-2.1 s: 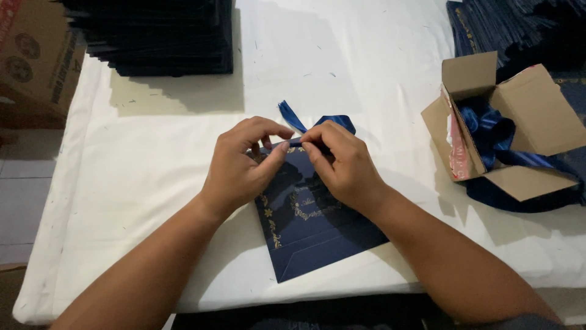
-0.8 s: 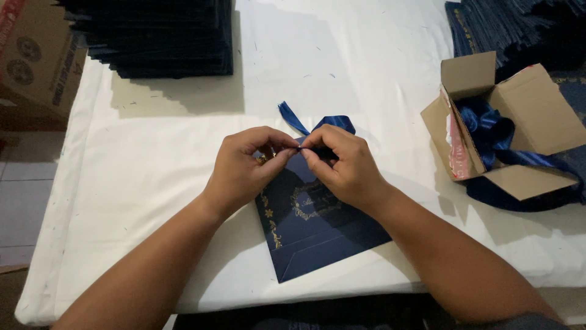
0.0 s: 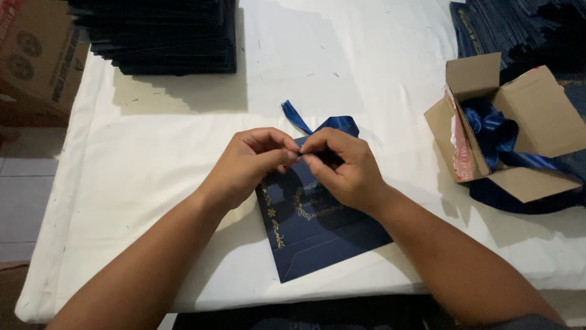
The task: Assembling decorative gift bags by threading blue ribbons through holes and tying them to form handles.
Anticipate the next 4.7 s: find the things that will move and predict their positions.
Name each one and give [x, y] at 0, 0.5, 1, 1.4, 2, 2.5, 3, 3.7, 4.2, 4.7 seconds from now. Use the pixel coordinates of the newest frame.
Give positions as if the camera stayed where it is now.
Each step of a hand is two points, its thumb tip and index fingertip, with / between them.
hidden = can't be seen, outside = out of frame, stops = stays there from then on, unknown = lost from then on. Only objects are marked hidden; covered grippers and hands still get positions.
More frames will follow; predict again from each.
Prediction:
navy gift bag with gold print: [320, 204] [320, 204] [320, 204] [320, 204] [318, 204] [320, 207] [325, 210] [326, 215] stops
blue satin ribbon: [320, 127] [320, 128] [316, 127] [318, 127] [318, 125] [329, 121] [332, 137] [333, 141] [305, 139] [291, 160]
left hand: [295, 155]/[298, 149] [295, 164]/[303, 157] [295, 157]/[300, 149] [293, 152]/[299, 156] [273, 156]/[273, 149] [273, 160]/[274, 157] [285, 163]/[285, 163] [279, 169]/[291, 171] [277, 163]/[283, 148] [237, 110]/[230, 81]
right hand: [307, 153]/[301, 152] [305, 146]/[303, 161] [309, 142]/[307, 147] [304, 153]/[298, 150] [300, 152]/[301, 152] [295, 163]/[297, 161] [292, 166]/[299, 170] [289, 174]/[296, 175] [276, 195]/[276, 142] [310, 145]/[307, 117]

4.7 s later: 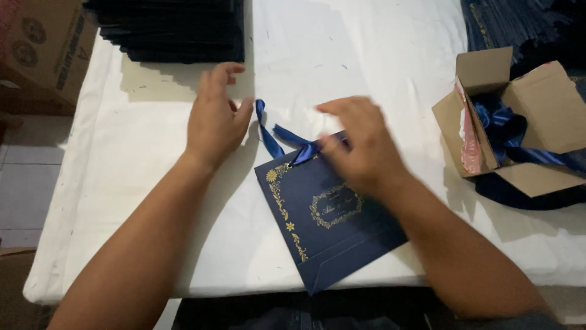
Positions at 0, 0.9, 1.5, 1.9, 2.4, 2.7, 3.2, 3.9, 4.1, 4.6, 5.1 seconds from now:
navy gift bag with gold print: [332, 207] [339, 212] [339, 212] [333, 216] [330, 224] [329, 226] [328, 228] [331, 234] [324, 234] stops
blue satin ribbon: [300, 151] [316, 157] [318, 156] [342, 152] [342, 154] [319, 137] [294, 159] [311, 167] [308, 171] [304, 168] [303, 164]
left hand: [247, 101]/[240, 72] [297, 143]/[279, 152] [303, 142]/[288, 143] [329, 185]/[323, 149] [329, 195]/[328, 160] [302, 151]/[293, 142] [275, 160]/[251, 167] [278, 148]/[268, 154] [279, 149]/[272, 156] [285, 153]/[254, 168] [283, 149]/[273, 154]
right hand: [320, 136]/[317, 108] [375, 138]/[370, 137] [384, 144]/[379, 145] [373, 150]/[369, 155] [365, 141]/[362, 145] [353, 143]/[342, 147] [324, 156]/[318, 158] [317, 147]/[314, 141] [322, 121]/[325, 121] [326, 137]/[336, 142] [318, 145]/[323, 141]

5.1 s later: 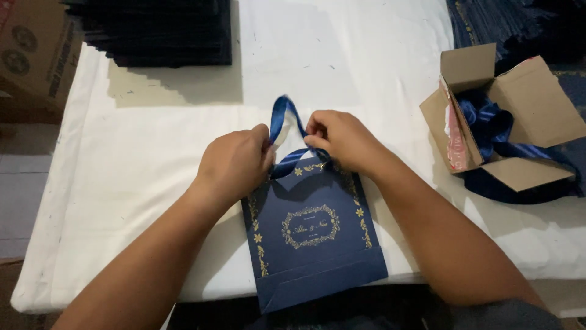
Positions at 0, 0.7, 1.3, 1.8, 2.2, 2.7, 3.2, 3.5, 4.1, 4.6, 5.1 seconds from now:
blue satin ribbon: [291, 160] [293, 171] [294, 174] [293, 172] [292, 174] [293, 173] [292, 170] [290, 134] stops
left hand: [272, 146]/[262, 151] [274, 121]/[263, 122] [276, 147]/[253, 151] [268, 140]/[262, 142] [276, 135]/[265, 132] [274, 118]/[270, 105] [265, 102]/[272, 91] [276, 101]/[281, 94] [287, 114]/[295, 120] [280, 106]/[287, 111] [276, 107]/[286, 102]
right hand: [307, 141]/[312, 137] [316, 106]/[319, 104] [307, 149]/[312, 138] [310, 138]/[312, 137] [308, 132]/[311, 117] [309, 107]/[303, 95] [313, 95]/[310, 98] [288, 115]/[289, 119] [293, 114]/[306, 106] [290, 122]/[289, 121] [285, 125]/[285, 117]

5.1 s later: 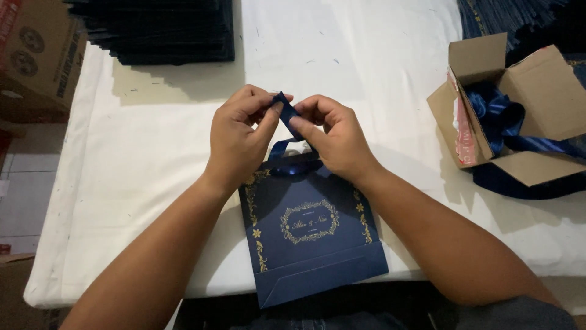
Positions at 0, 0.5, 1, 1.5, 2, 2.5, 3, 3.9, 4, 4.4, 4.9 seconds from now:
blue satin ribbon: [293, 128] [294, 129] [296, 129] [289, 136] [284, 127] [290, 118] [281, 120] [272, 157] [271, 160] [267, 146] [282, 135]
left hand: [279, 103]/[289, 98] [287, 111]/[295, 97] [288, 131]/[292, 109] [299, 134]/[299, 124] [259, 94]/[270, 88] [248, 81]/[258, 75] [252, 87]/[258, 82] [266, 155]/[271, 85] [264, 160]/[273, 95] [260, 155]/[260, 75] [285, 141]/[280, 61]
right hand: [288, 122]/[289, 113] [292, 116]/[290, 119] [298, 128]/[296, 129] [291, 136]/[296, 136] [288, 136]/[283, 130] [293, 125]/[302, 108] [292, 122]/[290, 124] [273, 148]/[274, 157] [271, 155]/[274, 165] [273, 143]/[279, 149] [294, 135]/[294, 137]

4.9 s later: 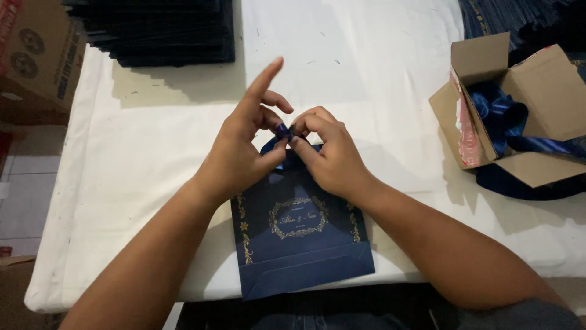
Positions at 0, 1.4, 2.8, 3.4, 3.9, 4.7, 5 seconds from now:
blue satin ribbon: [283, 138] [291, 136] [293, 134] [300, 137] [307, 135] [312, 136] [314, 134]
left hand: [286, 144]/[281, 64] [288, 143]/[294, 78] [285, 118]/[285, 120] [298, 134]/[303, 99] [301, 135]/[307, 131] [305, 142]/[309, 137] [307, 143]/[311, 140]
right hand: [295, 137]/[295, 140] [296, 130]/[287, 118] [301, 125]/[295, 123] [303, 120]/[301, 119] [308, 115]/[309, 121] [322, 102]/[318, 115] [332, 96]/[322, 108]

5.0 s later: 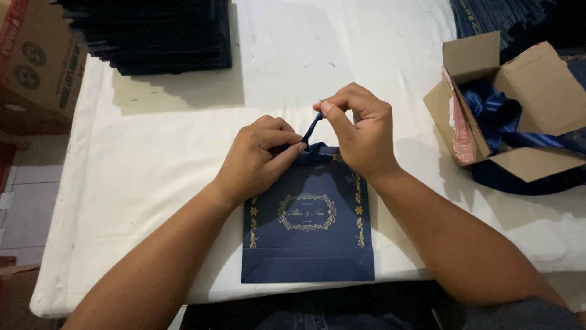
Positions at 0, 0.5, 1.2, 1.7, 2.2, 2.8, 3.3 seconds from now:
navy gift bag with gold print: [307, 213] [307, 213] [313, 215] [408, 235] [398, 312] [385, 292] [324, 156]
blue satin ribbon: [309, 136] [307, 135] [319, 122] [473, 193] [358, 311] [378, 287] [304, 89]
left hand: [302, 144]/[306, 142] [299, 141]/[303, 137] [282, 153]/[280, 146] [322, 232]/[321, 223] outside [326, 284]/[327, 283] [278, 101]/[273, 79]
right hand: [325, 98]/[315, 109] [311, 121]/[308, 115] [345, 77]/[342, 78] [580, 139]/outside outside/[369, 276] [432, 322]/[439, 243] [347, 93]/[366, 72]

